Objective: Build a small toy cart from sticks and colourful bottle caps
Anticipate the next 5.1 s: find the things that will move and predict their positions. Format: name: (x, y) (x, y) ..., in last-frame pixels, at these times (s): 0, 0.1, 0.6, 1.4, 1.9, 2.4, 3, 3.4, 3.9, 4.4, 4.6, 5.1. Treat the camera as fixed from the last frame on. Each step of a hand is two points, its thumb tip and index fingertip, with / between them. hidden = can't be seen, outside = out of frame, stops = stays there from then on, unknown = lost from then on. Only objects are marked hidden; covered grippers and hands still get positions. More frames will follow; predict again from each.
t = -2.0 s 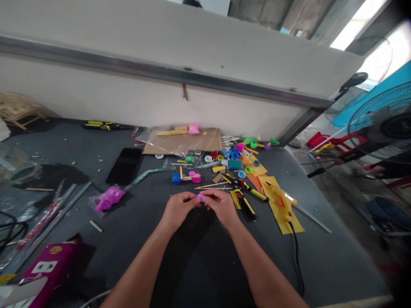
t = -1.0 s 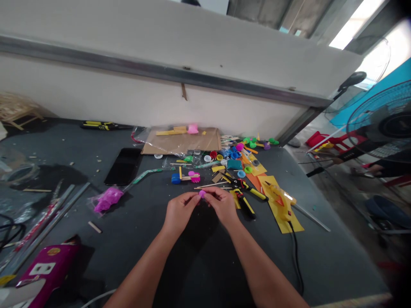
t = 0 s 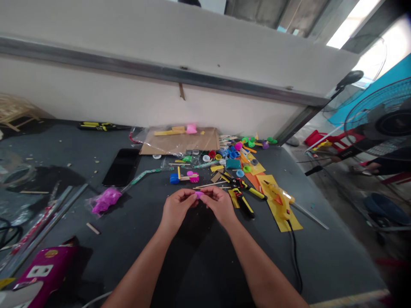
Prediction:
left hand: (198, 195)/(198, 194) (198, 195)/(198, 194) (199, 195)/(199, 199) (199, 196)/(201, 202) (199, 197)/(201, 200) (198, 196)/(199, 200) (199, 197)/(200, 200) (198, 195)/(198, 201) (198, 195)/(197, 200) (200, 198)/(200, 200) (197, 195)/(198, 198) (194, 193)/(195, 193)
right hand: (202, 195)/(201, 193) (201, 196)/(200, 193) (199, 201)/(197, 195) (196, 204)/(195, 199) (197, 202)/(196, 197) (197, 203)/(197, 196) (197, 202)/(196, 196) (197, 201)/(197, 196) (197, 202)/(197, 194) (197, 202)/(195, 197) (197, 201)/(196, 191) (194, 204)/(193, 185)

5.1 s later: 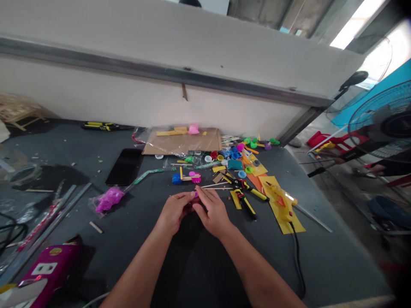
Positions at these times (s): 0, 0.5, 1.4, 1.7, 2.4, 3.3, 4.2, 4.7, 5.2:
left hand: (196, 194)/(198, 194) (195, 192)/(196, 193) (198, 194)/(200, 199) stops
right hand: (197, 205)/(196, 186) (191, 211)/(196, 185) (202, 198)/(201, 192) (201, 199)/(200, 193) (199, 202)/(199, 194) (199, 202)/(198, 195) (198, 203)/(195, 197) (201, 200)/(200, 194) (202, 196)/(202, 198)

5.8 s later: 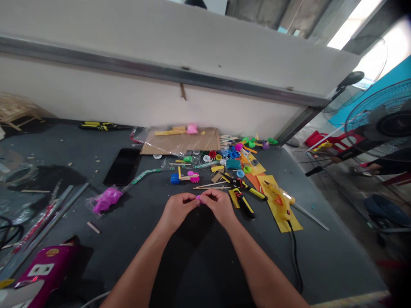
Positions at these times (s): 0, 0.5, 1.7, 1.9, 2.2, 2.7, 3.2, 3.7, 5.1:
left hand: (200, 200)/(201, 202) (200, 199)/(200, 200) (197, 195)/(197, 196) (197, 195)/(198, 199) (198, 197)/(199, 201) (197, 196)/(199, 200) (198, 197)/(199, 200) (195, 192)/(196, 193) (196, 193)/(197, 199)

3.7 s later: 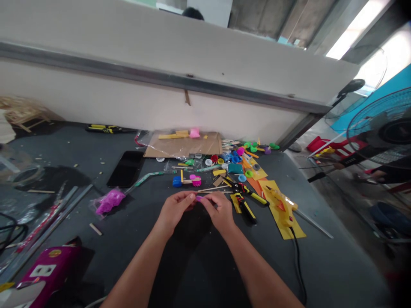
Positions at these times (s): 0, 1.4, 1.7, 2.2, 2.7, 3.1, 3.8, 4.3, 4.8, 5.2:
left hand: (197, 196)/(198, 197) (198, 197)/(199, 202) (199, 200)/(200, 205) (199, 200)/(199, 204) (199, 200)/(199, 203) (198, 200)/(199, 203) (197, 197)/(200, 205) (197, 197)/(200, 201) (196, 196)/(198, 199) (196, 195)/(197, 197)
right hand: (202, 200)/(201, 202) (202, 202)/(201, 200) (201, 204)/(199, 197) (200, 205)/(198, 199) (200, 205)/(198, 199) (202, 204)/(199, 199) (202, 203)/(200, 199) (202, 203)/(201, 194) (203, 204)/(199, 190) (204, 203)/(199, 187)

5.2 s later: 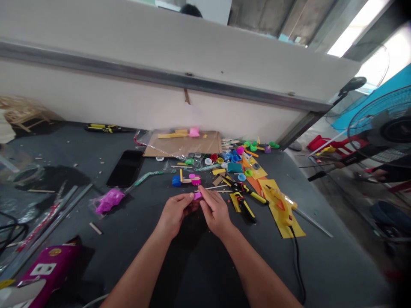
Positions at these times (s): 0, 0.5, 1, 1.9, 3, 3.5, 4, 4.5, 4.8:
small piece of pink-purple modelling clay: (198, 195) (200, 199) (201, 204) (200, 202) (200, 202) (201, 202) (199, 198) stops
left hand: (195, 194)/(197, 196) (197, 198)/(200, 201) stops
right hand: (203, 202)/(199, 186) (200, 203)/(198, 195) (198, 205)/(196, 199) (198, 205)/(197, 197) (197, 205)/(197, 198) (198, 204)/(196, 198) (203, 199)/(202, 200) stops

